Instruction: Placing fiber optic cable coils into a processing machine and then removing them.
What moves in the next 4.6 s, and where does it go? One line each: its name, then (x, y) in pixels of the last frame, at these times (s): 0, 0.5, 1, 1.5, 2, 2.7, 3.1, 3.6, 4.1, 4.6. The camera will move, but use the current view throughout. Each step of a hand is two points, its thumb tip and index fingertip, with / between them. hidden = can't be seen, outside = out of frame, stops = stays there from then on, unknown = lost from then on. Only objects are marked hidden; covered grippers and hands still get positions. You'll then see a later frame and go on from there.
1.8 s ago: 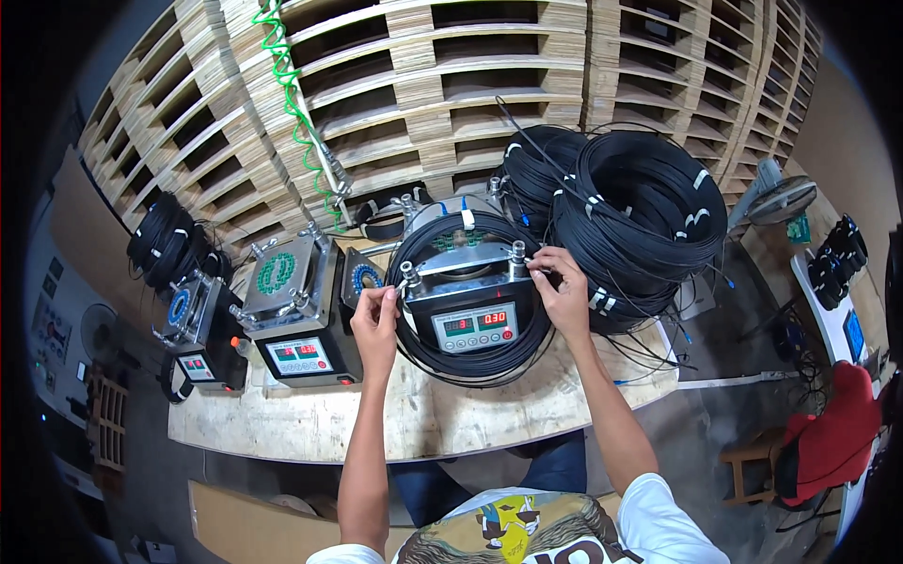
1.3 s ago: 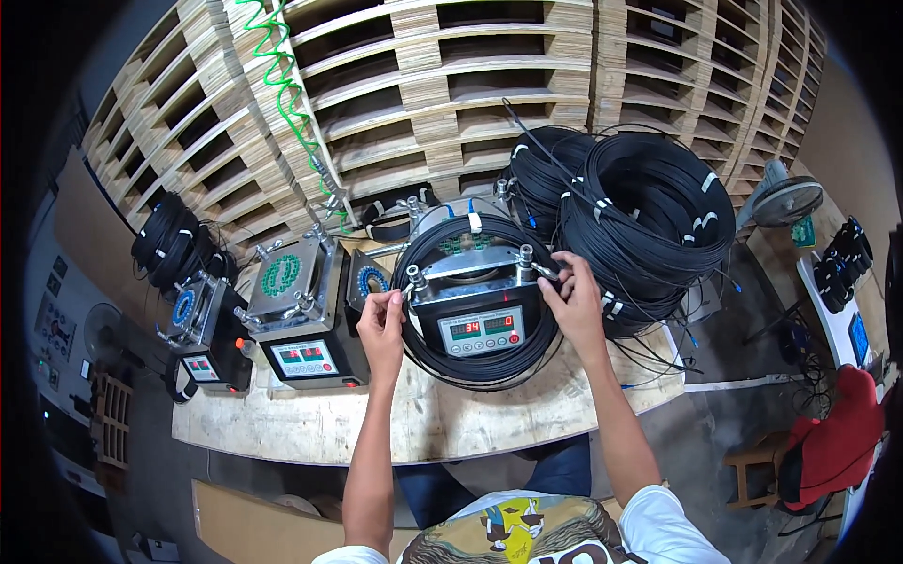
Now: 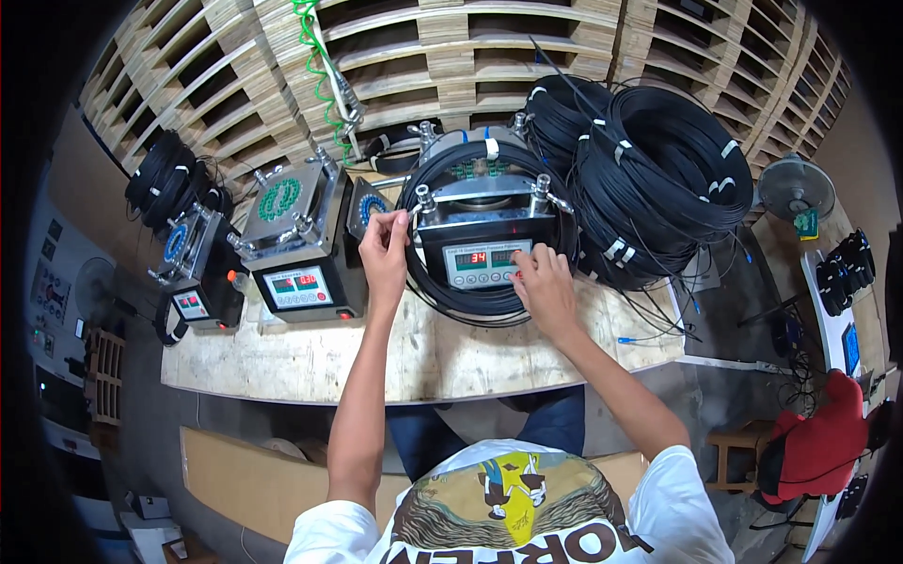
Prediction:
left hand: (404, 216)/(407, 221) (405, 215)/(409, 222) (399, 250)/(378, 240) (422, 262)/(392, 242) (417, 251)/(389, 226) (415, 259)/(394, 235) (410, 238)/(382, 216) (409, 218)/(405, 217) (383, 150)/(383, 148) (412, 127)/(421, 140)
right hand: (518, 272)/(523, 257) (526, 273)/(519, 254) (560, 267)/(575, 251) (573, 231)/(580, 209) (581, 223)/(584, 208) (576, 234)/(576, 227) (574, 225)/(575, 193) (557, 204)/(567, 208) (554, 142)/(554, 148) (521, 118)/(525, 131)

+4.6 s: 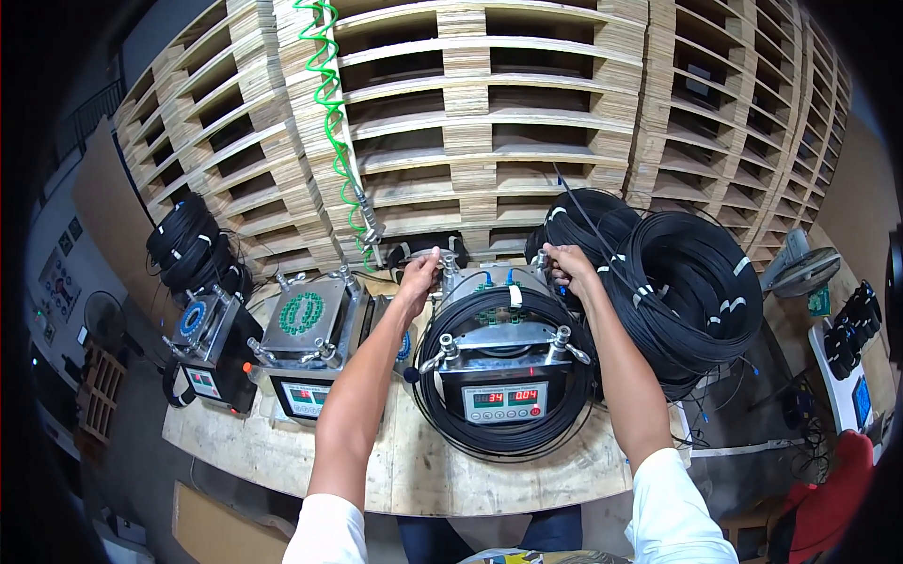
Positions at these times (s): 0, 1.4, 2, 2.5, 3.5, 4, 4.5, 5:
left hand: (438, 248)/(446, 261) (456, 257)/(437, 260) (467, 260)/(451, 261) (465, 254)/(447, 259) (460, 249)/(440, 257) (457, 251)/(439, 258) (456, 253)/(435, 257) (452, 262)/(436, 265)
right hand: (544, 244)/(546, 257) (549, 254)/(545, 260) (547, 266)/(557, 260) (547, 244)/(545, 254) (556, 244)/(556, 253) (552, 243)/(548, 249) (558, 252)/(558, 254) (545, 244)/(551, 243)

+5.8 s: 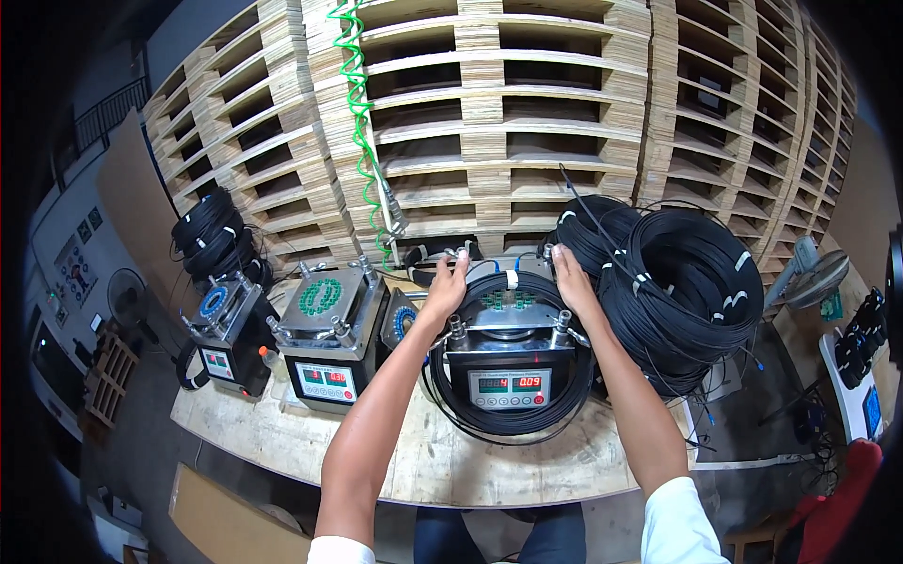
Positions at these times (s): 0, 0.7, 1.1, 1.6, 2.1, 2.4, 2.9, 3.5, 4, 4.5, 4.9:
left hand: (465, 252)/(450, 256) (458, 248)/(453, 252) (460, 237)/(452, 248) (466, 241)/(455, 254) (462, 243)/(460, 256) (457, 244)/(457, 259) (452, 246)/(456, 260) (453, 245)/(451, 256) (449, 240)/(452, 249) (452, 244)/(464, 260) (469, 246)/(478, 256)

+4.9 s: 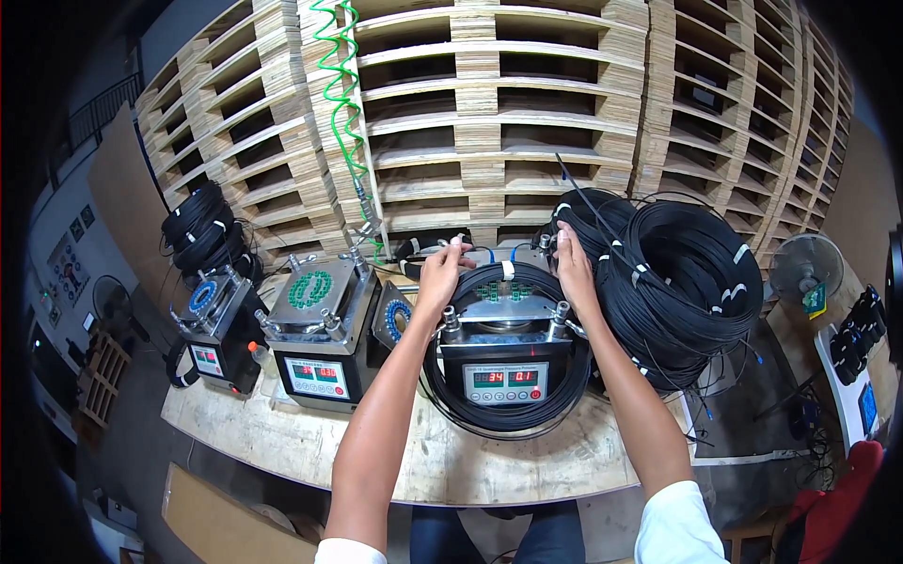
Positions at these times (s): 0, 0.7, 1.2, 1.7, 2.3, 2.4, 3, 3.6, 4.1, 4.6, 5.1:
left hand: (456, 239)/(466, 250) (460, 241)/(464, 241) (444, 242)/(439, 243) (440, 239)/(433, 246) (443, 241)/(436, 249) (443, 241)/(434, 249) (442, 240)/(432, 247) (437, 241)/(427, 249) (438, 243)/(417, 247) (434, 241)/(430, 252) (438, 238)/(433, 249)

